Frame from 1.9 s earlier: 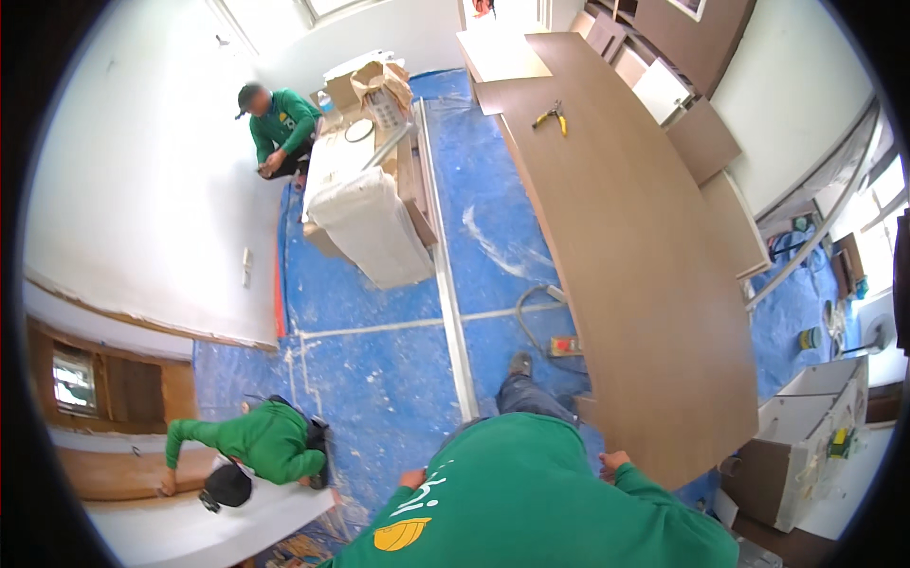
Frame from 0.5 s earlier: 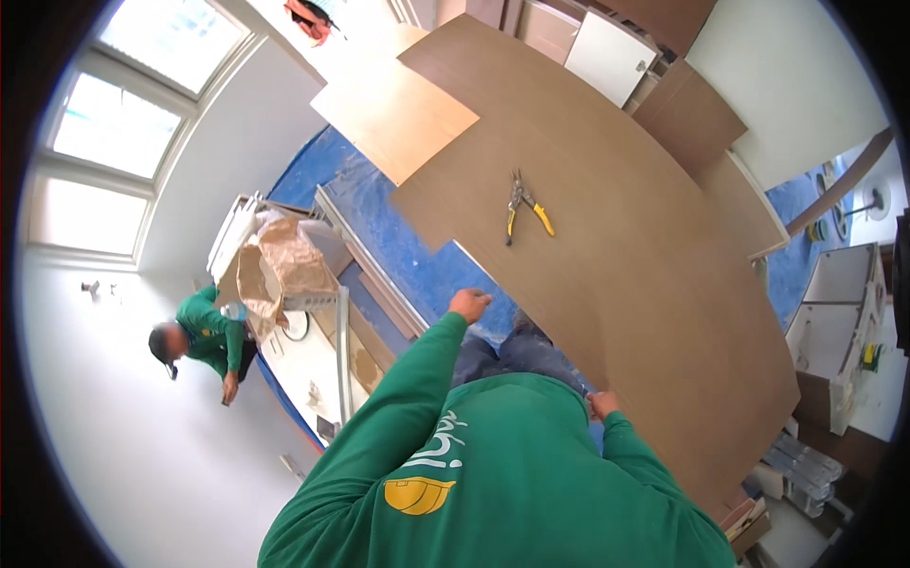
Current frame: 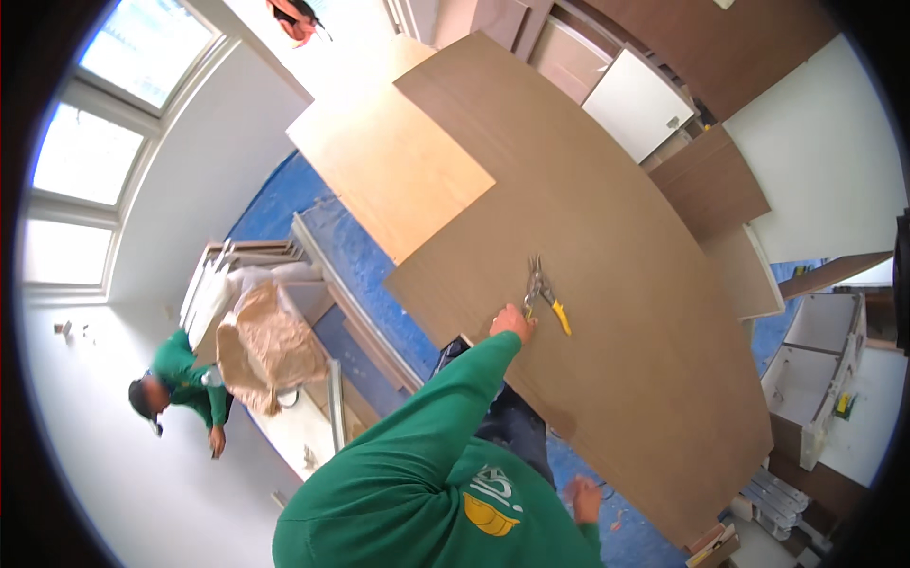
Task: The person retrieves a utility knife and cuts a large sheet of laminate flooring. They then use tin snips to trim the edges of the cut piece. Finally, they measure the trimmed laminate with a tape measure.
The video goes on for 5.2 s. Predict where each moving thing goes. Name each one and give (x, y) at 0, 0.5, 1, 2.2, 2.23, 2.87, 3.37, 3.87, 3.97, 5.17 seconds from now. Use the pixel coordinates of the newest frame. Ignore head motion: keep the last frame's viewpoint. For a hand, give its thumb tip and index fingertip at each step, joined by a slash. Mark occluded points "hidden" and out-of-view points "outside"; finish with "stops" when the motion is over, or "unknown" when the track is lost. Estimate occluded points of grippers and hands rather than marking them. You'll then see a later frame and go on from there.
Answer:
yellow-handled tin snips: (542, 293) (487, 262) (378, 194) hidden hidden hidden hidden hidden hidden hidden
left hand: (530, 321)/(514, 317) (477, 290)/(469, 292) (396, 208)/(395, 218) outside outside outside outside (681, 548)/(688, 533) (678, 545)/(683, 531) (659, 557)/(650, 558)
right hand: (576, 480)/(569, 484) (529, 469)/(528, 467) (518, 491)/(518, 489) (476, 542)/(465, 538) (478, 543)/(465, 538) outside (517, 567)/(513, 563) outside outside (730, 511)/(729, 508)

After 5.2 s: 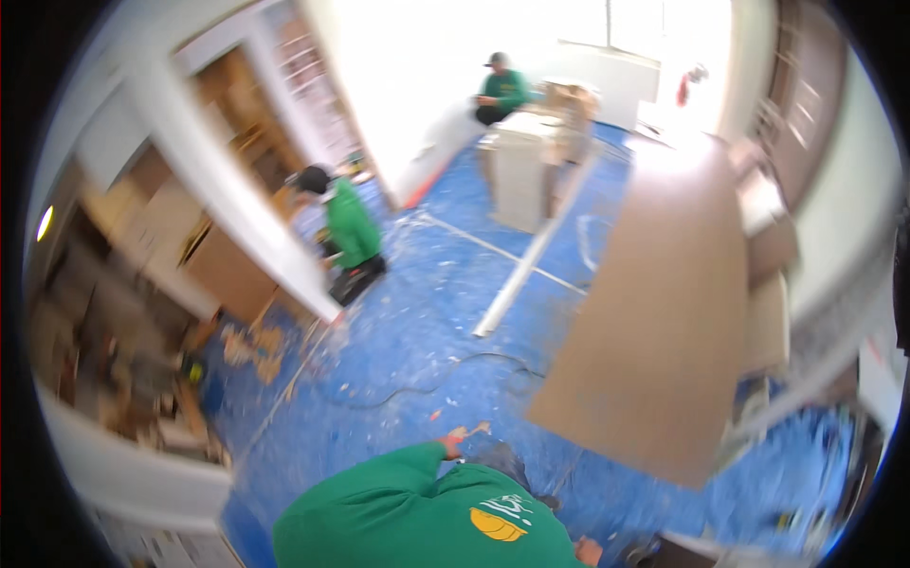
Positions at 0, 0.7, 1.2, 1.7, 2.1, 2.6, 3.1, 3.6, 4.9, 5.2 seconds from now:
left hand: (459, 456)/(450, 451) (397, 503)/(396, 504) (422, 480)/(419, 486) (443, 432)/(442, 435) (457, 484)/(458, 486) (515, 525)/(510, 523) (513, 505)/(510, 507) (539, 450)/(533, 449) (517, 396)/(516, 397) (443, 431)/(444, 425)
right hand: (572, 533)/(575, 530) (549, 438)/(555, 435) (585, 532)/(590, 538) (557, 561)/(560, 561) (598, 562)/(599, 559) (675, 529)/(674, 528) (649, 515)/(646, 517) (626, 548)/(620, 549) outside outside

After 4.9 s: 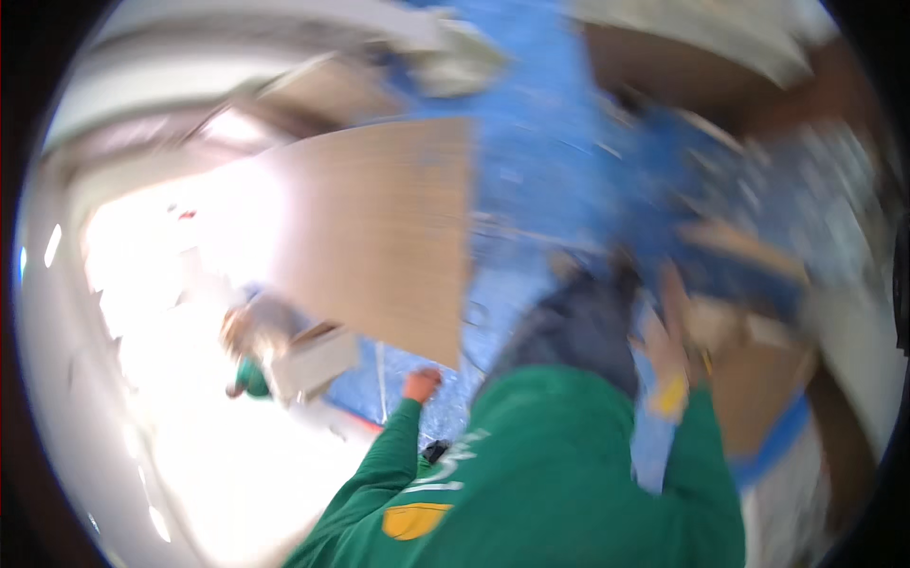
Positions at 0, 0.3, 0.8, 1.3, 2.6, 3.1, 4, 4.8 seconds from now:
black and yellow tape measure: hidden (688, 363) (610, 404) (506, 443) (493, 493) (502, 513) outside outside
left hand: (435, 378)/(438, 376) (488, 433)/(484, 431) (518, 397)/(511, 389) (505, 475)/(509, 466) (483, 495)/(493, 486) (491, 519)/(504, 506) outside outside
right hand: (680, 349)/(693, 348) (688, 353)/(701, 336) (665, 279)/(657, 265) (506, 451)/(512, 438) (481, 496)/(488, 490) (497, 514)/(503, 509) outside outside

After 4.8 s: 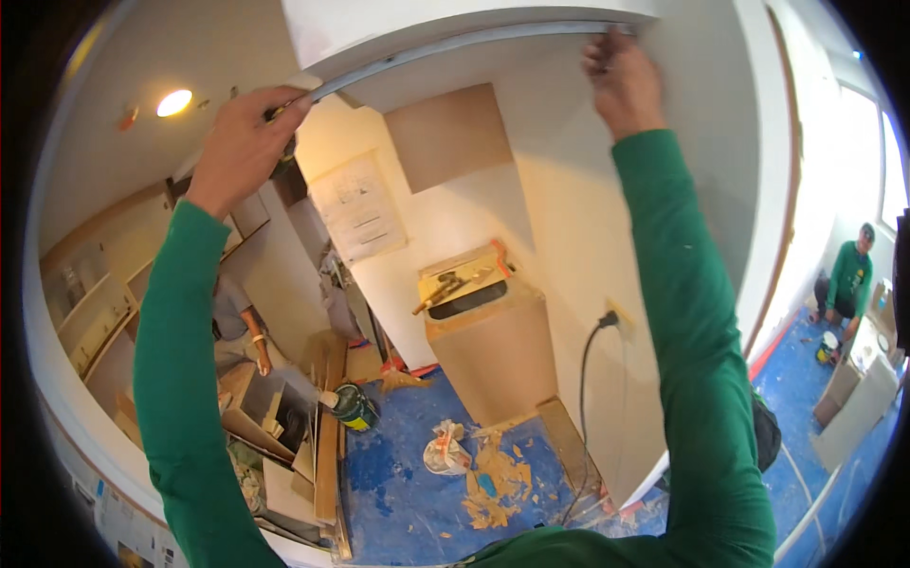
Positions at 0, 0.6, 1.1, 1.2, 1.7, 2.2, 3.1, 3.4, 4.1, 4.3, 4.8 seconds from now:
black and yellow tape measure: (282, 131) (266, 141) (265, 142) (272, 145) (505, 447) (642, 560) (836, 452) hidden hidden hidden hidden
left hand: (299, 109)/(294, 105) (300, 96)/(289, 127) (305, 85)/(279, 131) (282, 109)/(301, 84) (469, 398)/(484, 383) (668, 554)/(647, 559) (848, 444)/(837, 451) unknown
right hand: (612, 30)/(601, 34) (628, 31)/(622, 33) (632, 35)/(621, 33) (643, 45)/(634, 38) (714, 366)/(692, 383) outside unknown

